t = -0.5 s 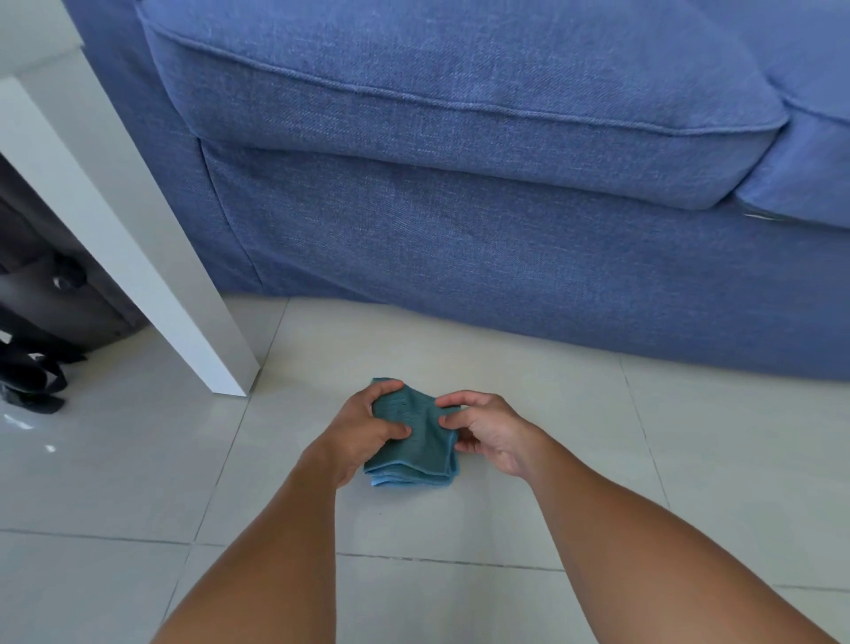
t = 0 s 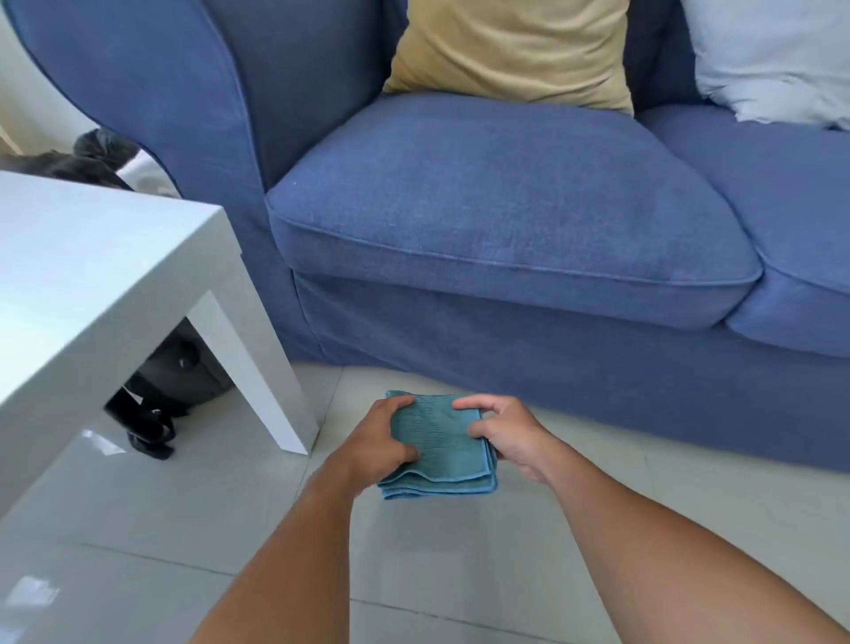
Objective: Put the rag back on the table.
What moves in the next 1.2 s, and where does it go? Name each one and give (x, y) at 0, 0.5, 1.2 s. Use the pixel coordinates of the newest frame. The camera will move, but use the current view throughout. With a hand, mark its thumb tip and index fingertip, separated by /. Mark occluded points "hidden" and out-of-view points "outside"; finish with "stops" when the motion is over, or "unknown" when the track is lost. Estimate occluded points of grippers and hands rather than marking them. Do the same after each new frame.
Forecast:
folded teal rag: (440, 445) (391, 308) outside
left hand: (417, 452)/(413, 397) (364, 324)/(334, 261) outside
right hand: (468, 433)/(449, 406) (425, 288)/(389, 260) outside

